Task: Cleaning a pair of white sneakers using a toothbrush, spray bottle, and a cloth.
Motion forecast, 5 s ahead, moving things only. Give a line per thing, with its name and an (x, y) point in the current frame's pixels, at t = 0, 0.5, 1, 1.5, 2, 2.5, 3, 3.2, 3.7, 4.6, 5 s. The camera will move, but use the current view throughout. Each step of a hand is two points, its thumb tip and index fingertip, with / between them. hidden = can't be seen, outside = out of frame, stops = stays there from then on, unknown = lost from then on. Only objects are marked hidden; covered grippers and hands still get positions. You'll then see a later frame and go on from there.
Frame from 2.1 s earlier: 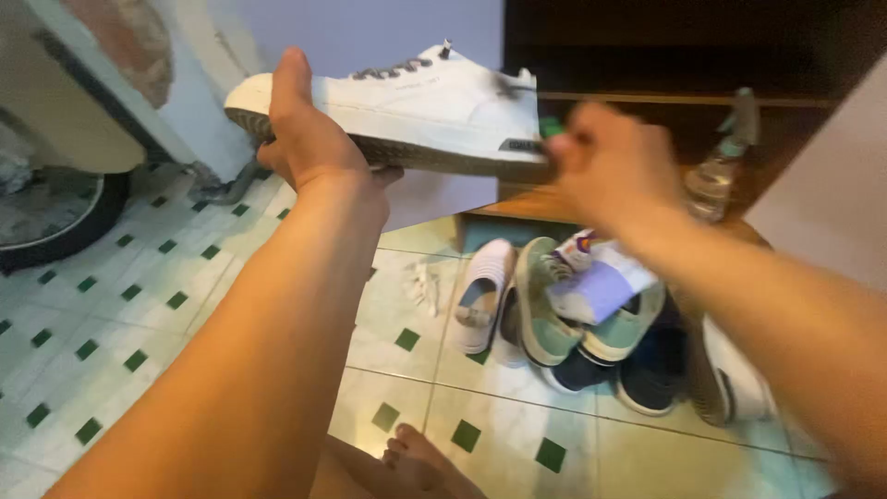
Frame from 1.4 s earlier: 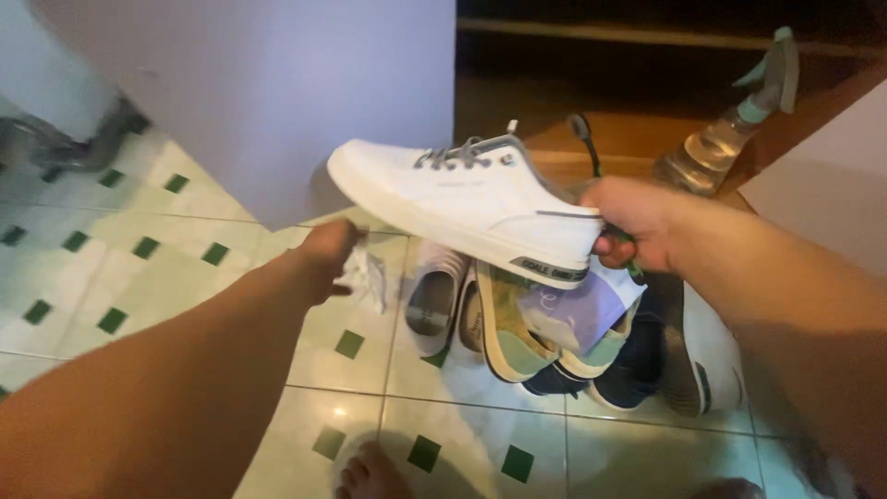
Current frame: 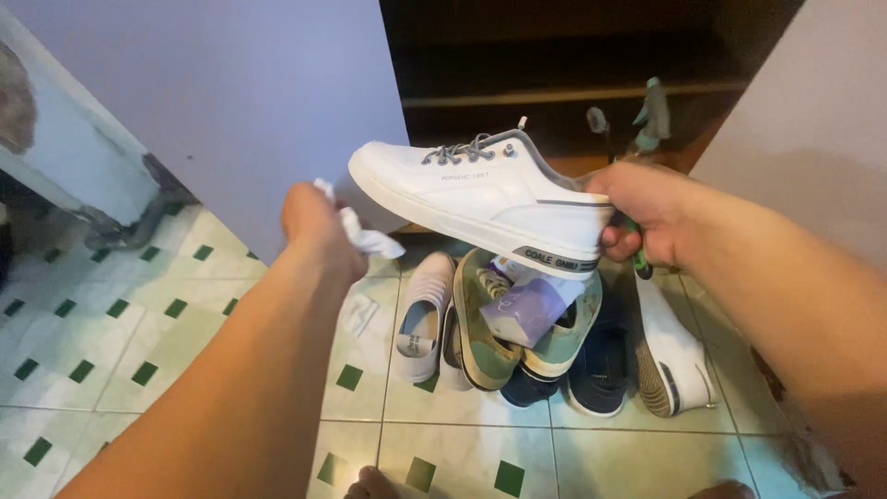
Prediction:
white sneaker with grey laces: (482, 201) (526, 162) (469, 175) (455, 254) (459, 257) (451, 233) (450, 90) (415, 78) (440, 122) (431, 128) (416, 116)
green and black toothbrush: (621, 197) (682, 168) (596, 188) (545, 214) (546, 230) (554, 215) (658, 118) (673, 147) (601, 226) (646, 203) (718, 138)
crumpled white tissue: (360, 230) (363, 132) (310, 282) (351, 321) (378, 347) stops
white cleaning wipe: hidden hidden hidden hidden hidden hidden hidden hidden hidden (600, 201) (630, 189)
left hand: (318, 193)/(330, 187) (297, 105)/(304, 93) (285, 227)/(286, 227) (356, 306)/(352, 321) (366, 332)/(366, 336) (363, 257)/(390, 267) (330, 18)/(380, 40) (297, 33)/(340, 57) (347, 82)/(370, 109) (341, 87)/(365, 109) (316, 66)/(327, 135)
right hand: (581, 203)/(584, 212) (629, 164)/(629, 174) (552, 180)/(553, 186) (526, 232)/(530, 236) (533, 248)/(537, 249) (534, 228)/(537, 232) (612, 68)/(599, 113) (622, 147)/(616, 155) (570, 242)/(567, 249) (624, 182)/(620, 188) (667, 136)/(651, 147)

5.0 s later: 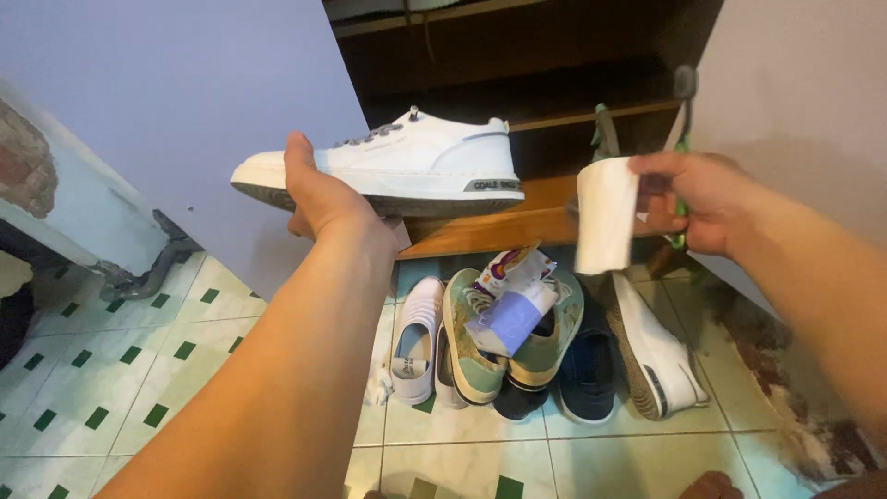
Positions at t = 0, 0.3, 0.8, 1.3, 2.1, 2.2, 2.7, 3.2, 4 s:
white sneaker with grey laces: (392, 166) (473, 237) (520, 266) (501, 295) (484, 308) (488, 302) (481, 272) (472, 275) (516, 259)
green and black toothbrush: (682, 159) (662, 147) (586, 122) (607, 154) (635, 214) (614, 206) (589, 220) (574, 248) hidden
white cleaning wipe: (606, 213) (588, 190) (566, 183) (544, 177) (585, 236) (564, 225) hidden hidden hidden
left hand: (293, 134)/(312, 190) (369, 151)/(439, 163) (419, 123)/(503, 138) (423, 163)/(486, 177) (406, 208)/(465, 219) (408, 193)/(469, 201) (379, 161)/(446, 159) (376, 180)/(433, 180) (422, 162)/(479, 163)
right hand: (633, 161)/(621, 173) (614, 152)/(605, 164) (546, 149)/(536, 155) (568, 146)/(568, 159) (600, 205)/(594, 211) (577, 195)/(568, 204) (578, 199)/(567, 224) (563, 253)/(567, 260) (515, 183)/(503, 210)

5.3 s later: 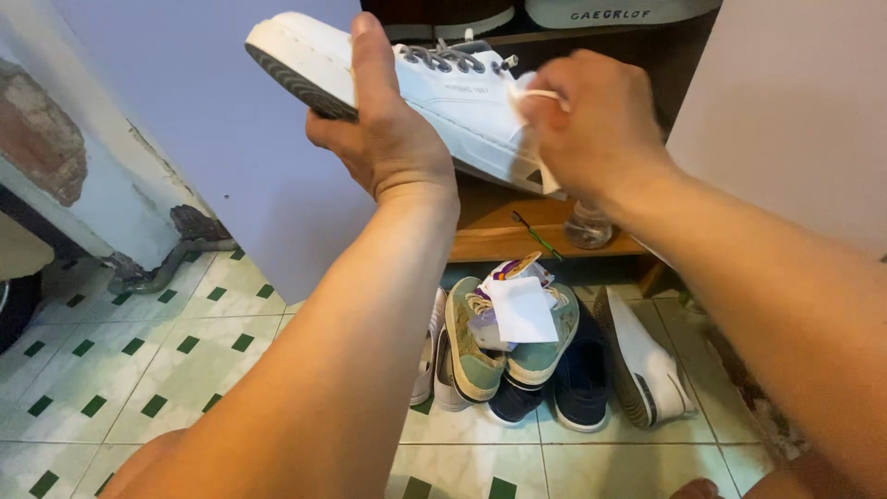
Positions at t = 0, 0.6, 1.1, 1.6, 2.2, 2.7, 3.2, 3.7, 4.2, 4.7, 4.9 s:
white sneaker with grey laces: (437, 100) (412, 82) (432, 89) (454, 105) (491, 107) (527, 85) (458, 82) (488, 90) (488, 91) (456, 101) (448, 91)
white cleaning wipe: (535, 125) (458, 92) (512, 119) (625, 105) (636, 67) (581, 182) (585, 65) (567, 81) (556, 89) (571, 98) (479, 77)
left hand: (363, 27)/(331, 79) (376, 32)/(349, 91) (347, 29)/(355, 115) (330, 61)/(364, 104) (336, 83)/(391, 86) (346, 58)/(414, 65) (361, 10)/(354, 94) (400, 15)/(356, 37) (393, 2)/(365, 28) (363, 25)/(353, 118) (395, 29)/(388, 147)
right hand: (520, 97)/(528, 93) (468, 104)/(465, 93) (520, 110)/(513, 105) (624, 75)/(625, 72) (636, 86)/(635, 83) (595, 139)/(572, 139) (619, 68)/(618, 74) (580, 83)/(586, 79) (566, 85)/(576, 84) (606, 86)/(605, 89) (497, 101)/(490, 86)

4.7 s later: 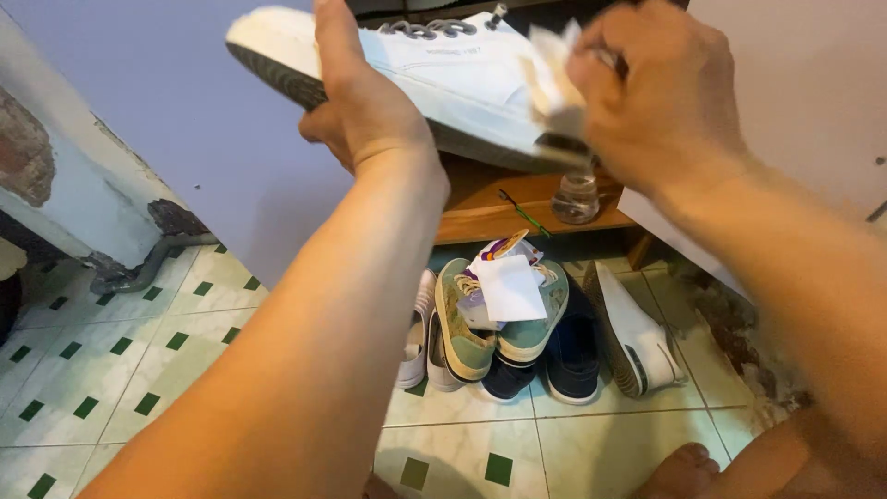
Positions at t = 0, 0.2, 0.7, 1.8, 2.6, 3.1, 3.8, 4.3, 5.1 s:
white sneaker with grey laces: (437, 80) (427, 70) (435, 78) (440, 100) (532, 130) (506, 168) (497, 200) (510, 215) (434, 170)
white cleaning wipe: (552, 72) (452, 51) (451, 54) (542, 93) (639, 42) (572, 48) (466, 57) (463, 90) (646, 208)
left hand: (334, 1)/(333, 102) (368, 5)/(371, 130) (372, 12)/(387, 136) (329, 46)/(359, 143) (501, 68)/(548, 84) (473, 127)/(532, 140) (477, 174)/(507, 165) (506, 183)/(538, 161) (428, 156)/(439, 137)
right hand: (586, 58)/(585, 61) (472, 76)/(464, 60) (480, 77)/(479, 72) (561, 89)/(560, 82) outside/(628, 12) (496, 61)/(500, 67) (468, 70)/(472, 69) (494, 67)/(501, 66) (635, 172)/(624, 184)

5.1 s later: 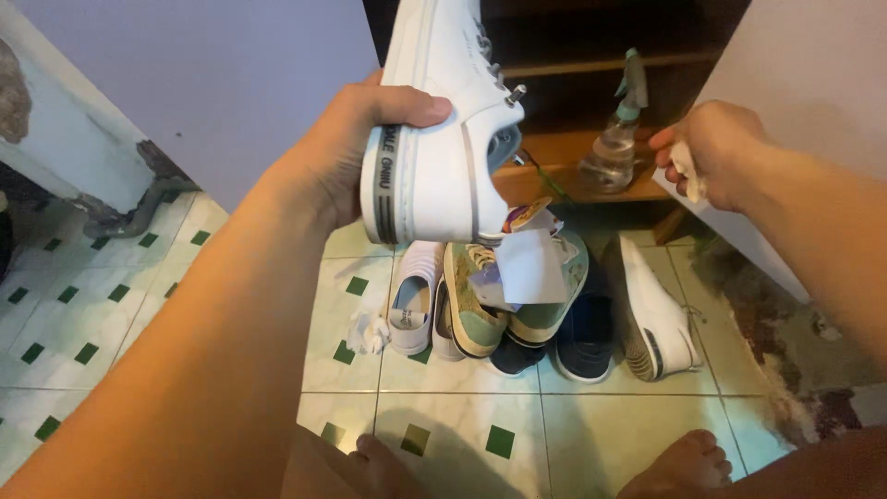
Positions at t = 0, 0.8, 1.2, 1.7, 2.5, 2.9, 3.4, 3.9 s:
white sneaker with grey laces: (443, 125) (475, 186) (467, 161) (476, 134) (454, 105) (470, 120) (481, 121) (479, 129)
green and black toothbrush: (545, 176) (542, 156) (587, 77) outside outside outside hidden outside
white cleaning wipe: (685, 169) (659, 167) (646, 166) (725, 98) (800, 20) hidden hidden hidden
left hand: (437, 108)/(449, 80) (465, 167)/(487, 157) (460, 138)/(481, 132) (458, 122)/(492, 115) (382, 89)/(460, 105) (429, 132)/(482, 103) (452, 115)/(483, 80) (468, 115)/(493, 91)
right hand: (676, 125)/(661, 139) (570, 181)/(575, 186) (618, 102)/(606, 112) (630, 24)/(633, 56) outside outside outside (636, 14)/(639, 32)

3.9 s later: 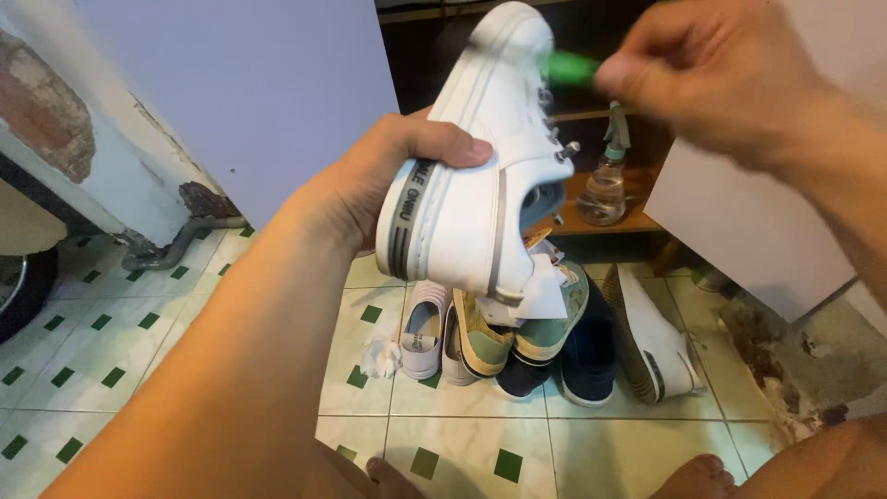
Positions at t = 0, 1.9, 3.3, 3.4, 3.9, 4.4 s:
white sneaker with grey laces: (482, 166) (529, 170) (528, 191) (536, 187) (536, 184) (542, 180)
green and black toothbrush: (565, 67) (442, 93) (438, 117) (439, 111) (450, 106) (457, 113)
white cleaning wipe: hidden hidden (516, 84) (539, 51) (528, 62) (570, 18)
left hand: (474, 154)/(494, 138) (537, 116)/(558, 152) (513, 167)/(536, 171) (515, 168)/(541, 167) (527, 181)/(542, 173) (519, 201)/(546, 169)

